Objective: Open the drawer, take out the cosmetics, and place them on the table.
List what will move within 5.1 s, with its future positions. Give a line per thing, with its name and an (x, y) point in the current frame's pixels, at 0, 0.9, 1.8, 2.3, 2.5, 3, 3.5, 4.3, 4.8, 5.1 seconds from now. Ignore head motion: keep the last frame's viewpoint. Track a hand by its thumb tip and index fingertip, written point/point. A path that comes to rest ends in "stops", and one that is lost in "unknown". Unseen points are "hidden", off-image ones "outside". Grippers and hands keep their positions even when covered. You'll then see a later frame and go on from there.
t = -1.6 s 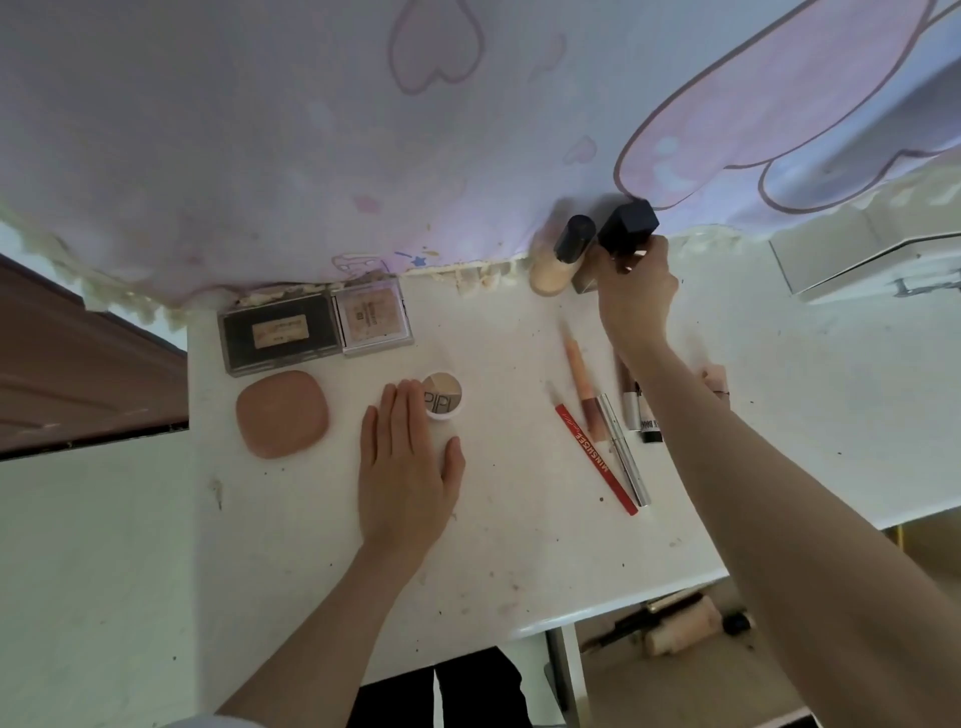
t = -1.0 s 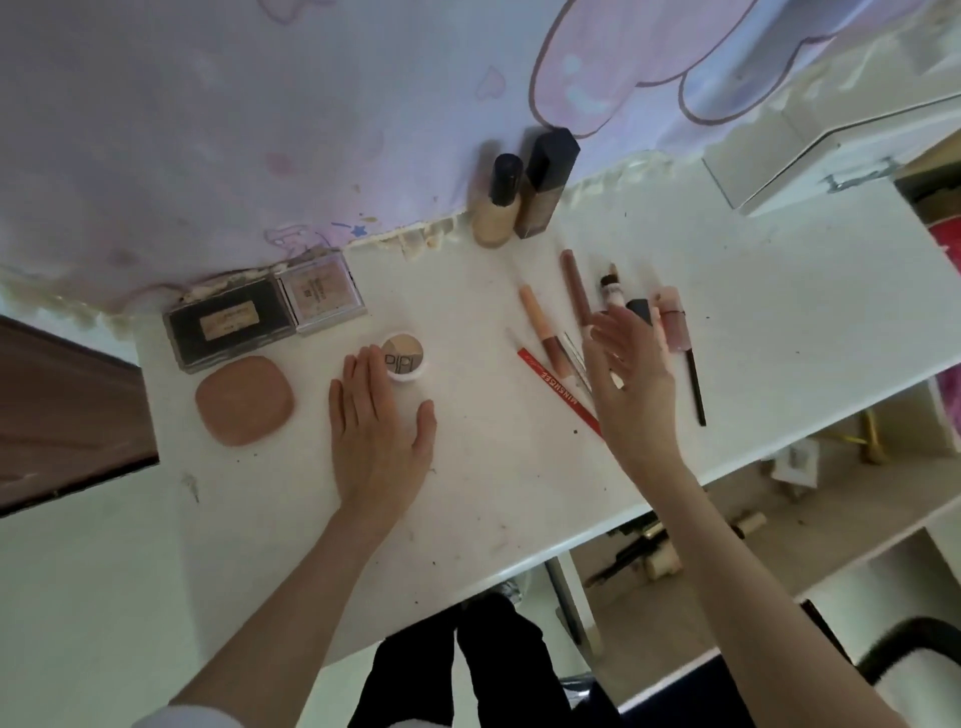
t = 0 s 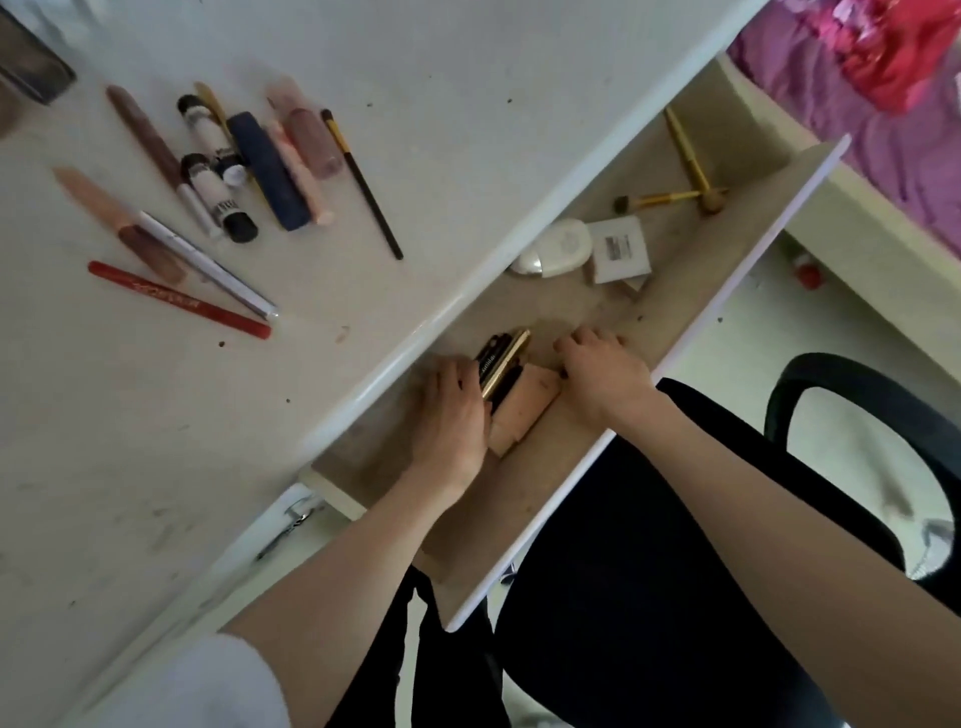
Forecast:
bunch of gold and black makeup pens: (503, 365) (503, 389) (332, 210) (97, 264) (112, 227) (138, 206) (120, 196) stops
small concealer bottle with black cap: (570, 360) (560, 368) (476, 172) (376, 121) (334, 109) (333, 109) (342, 122) stops
bunch of thin black makeup brushes: (490, 357) (490, 357) (490, 357) (490, 357) (490, 357) (490, 357) (490, 357) (490, 357) (488, 392) (480, 399)
left hand: (486, 398)/(474, 363) (454, 386)/(450, 378) (343, 237)/(350, 260) (118, 288)/(84, 287) (153, 239)/(66, 231) (184, 242)/(99, 184) (194, 260)/(129, 215) (471, 450)/(485, 408) (441, 453)/(452, 418) (435, 443)/(441, 421)
right hand: (556, 367)/(563, 341) (555, 363)/(568, 365) (443, 156)/(451, 184) (354, 115)/(382, 104) (325, 109)/(353, 79) (322, 155)/(331, 110) (357, 218)/(383, 152) (530, 389)/(535, 349) (510, 428)/(537, 357) (525, 395)/(528, 373)

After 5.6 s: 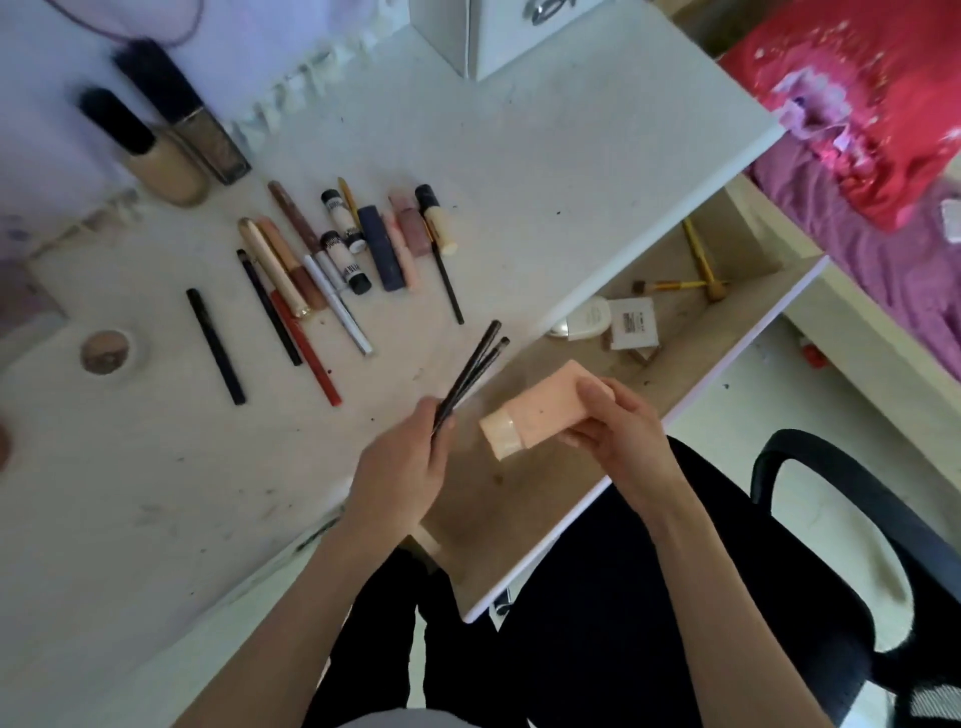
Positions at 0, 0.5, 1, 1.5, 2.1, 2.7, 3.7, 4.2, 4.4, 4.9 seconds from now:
bunch of thin black makeup brushes: (467, 378) (332, 235) (344, 239) (337, 236) (333, 236) (306, 235) (293, 267) stops
peach cosmetic tube: (539, 410) (476, 329) (450, 284) (293, 109) (268, 105) (307, 128) stops
white oval bottle with silver cap: (581, 320) (581, 320) (581, 320) (581, 320) (581, 320) (581, 320) (581, 320) (594, 332) (587, 345) (570, 403)
clear eyeshadow palette with white back: (632, 323) (632, 323) (632, 323) hidden hidden hidden (630, 322) (622, 333) (619, 337) (630, 325)
left hand: (454, 417)/(447, 418) (321, 282)/(290, 246) (334, 296)/(305, 240) (334, 294)/(301, 243) (327, 292)/(296, 243) (337, 307)/(315, 249) (570, 384)/(597, 330) (567, 360)/(597, 314) (566, 374)/(590, 329) (575, 418)/(571, 378)
right hand: (577, 383)/(563, 383) (518, 301)/(505, 303) (490, 261)/(475, 263) (278, 66)/(283, 105) (215, 60)/(243, 89) (363, 179)/(368, 161) (640, 349)/(642, 302) (627, 344)/(637, 303) (615, 353)/(634, 313) (610, 321)/(621, 294)

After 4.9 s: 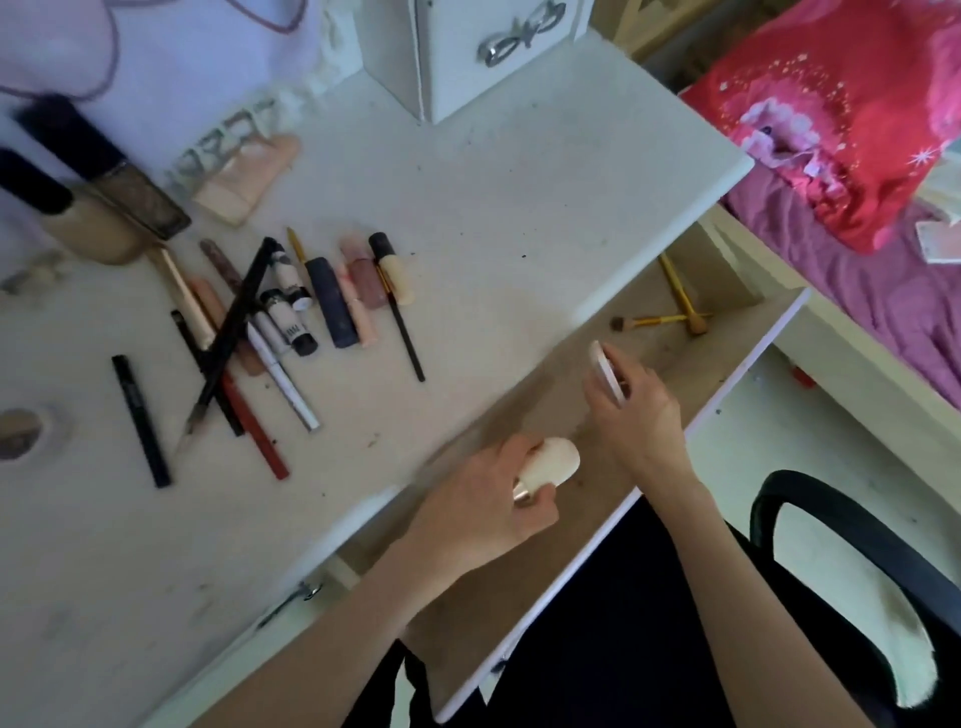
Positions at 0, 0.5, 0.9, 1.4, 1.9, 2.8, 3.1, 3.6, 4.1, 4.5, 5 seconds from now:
white oval bottle with silver cap: (542, 468) (164, 326) (23, 282) (27, 246) (34, 252) stops
clear eyeshadow palette with white back: (607, 372) (377, 335) (261, 367) (196, 376) (51, 542) (7, 528) stops
small square clear compact: (620, 390) (620, 390) (620, 390) (620, 390) (620, 390) (620, 390) (620, 390) (614, 388) (602, 388) (728, 363) (718, 383)
left hand: (550, 483)/(544, 435) (163, 324)/(149, 324) (13, 277)/outside (29, 263)/outside outside (241, 473)/(251, 430) (513, 483)/(528, 442) (501, 467)/(536, 420) (496, 487)/(528, 423) (574, 426)/(586, 390) (642, 316)/(663, 290)
right hand: (583, 371)/(595, 340) (319, 346)/(401, 289) (198, 390)/(285, 309) (149, 408)/(189, 347) (7, 535)/(41, 520) (343, 478)/(334, 435) (575, 449)/(574, 417) (629, 398)/(631, 376) (611, 381)/(625, 364) (725, 360)/(756, 349) (716, 378)/(739, 364)

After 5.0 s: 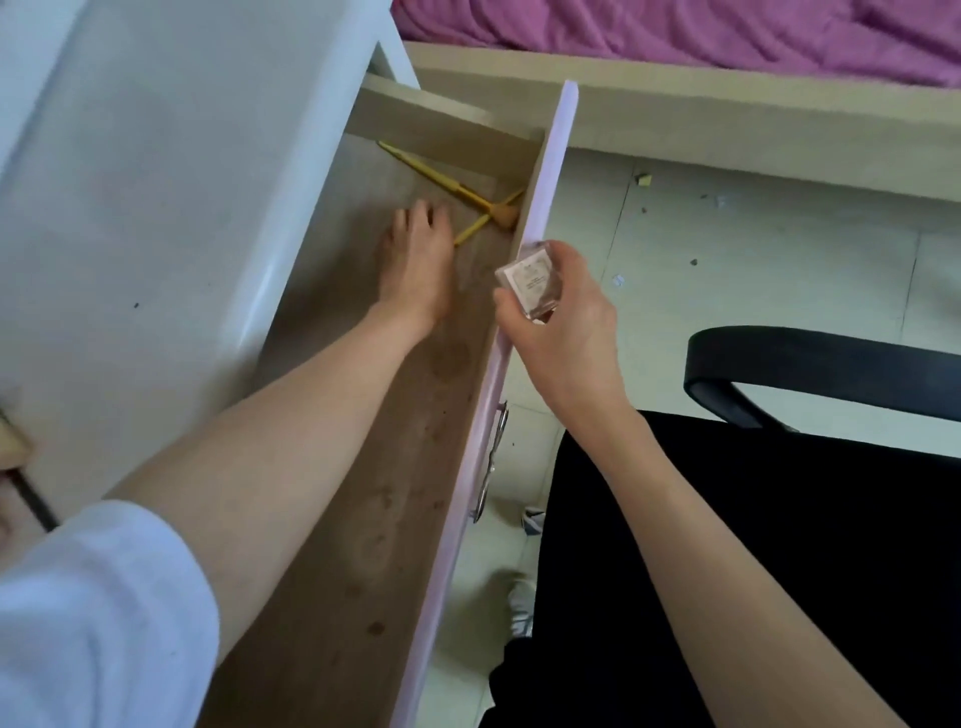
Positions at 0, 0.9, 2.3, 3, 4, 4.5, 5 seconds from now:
small concealer bottle with black cap: (9, 444) (9, 444) (9, 444) (9, 444) (9, 444) (74, 291) outside
small square clear compact: (530, 282) (521, 304) outside outside outside stops
pair of yellow makeup brushes: (464, 198) (464, 291) outside outside stops
left hand: (426, 251)/(436, 202) (447, 338)/(444, 326) outside outside outside outside outside
right hand: (498, 286)/(526, 245) (490, 309)/(525, 262) outside outside outside (91, 347)/(50, 272) outside

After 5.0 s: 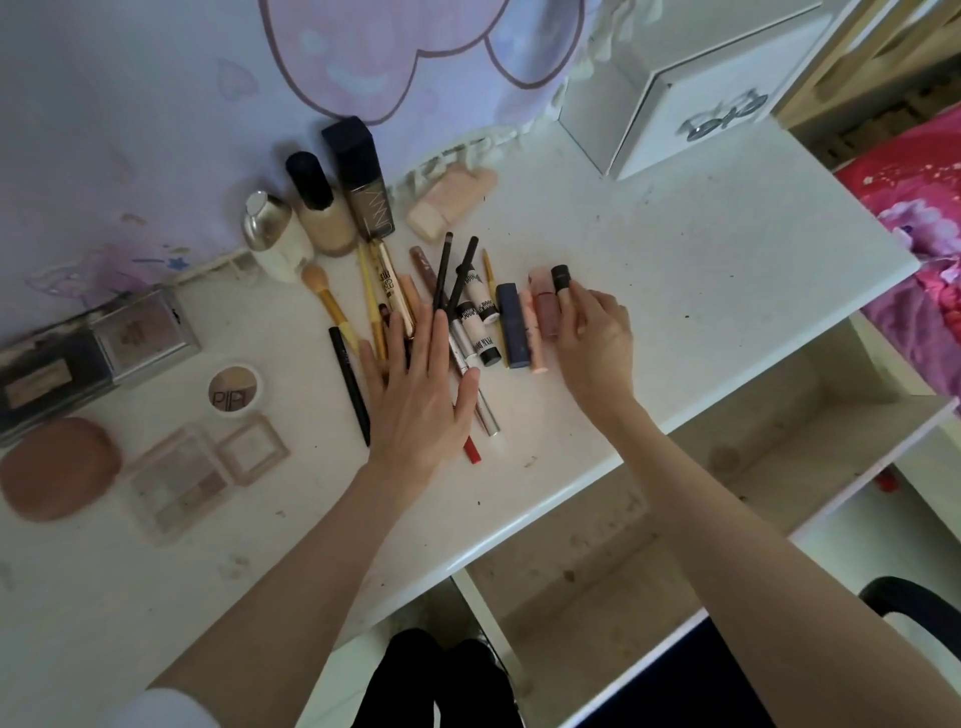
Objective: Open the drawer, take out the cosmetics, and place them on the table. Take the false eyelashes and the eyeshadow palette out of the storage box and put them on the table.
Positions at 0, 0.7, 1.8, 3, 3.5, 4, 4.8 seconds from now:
bunch of thin black makeup brushes: (449, 285) (455, 288) (464, 306) stops
wooden drawer with lilac front: (706, 503) (706, 503) (691, 510) (732, 551) (735, 480) (741, 424) outside
left hand: (472, 363)/(435, 305) (521, 365)/(489, 309) (661, 674)/(660, 610) (675, 690)/(670, 652) (607, 582)/(602, 482) (557, 517)/(567, 458) (224, 636)/(171, 443)
right hand: (570, 302)/(567, 287) (554, 341)/(575, 293) (709, 588)/(741, 578) (757, 623)/(764, 589) (681, 520)/(707, 489) (631, 470)/(668, 438) (443, 612)/(504, 401)

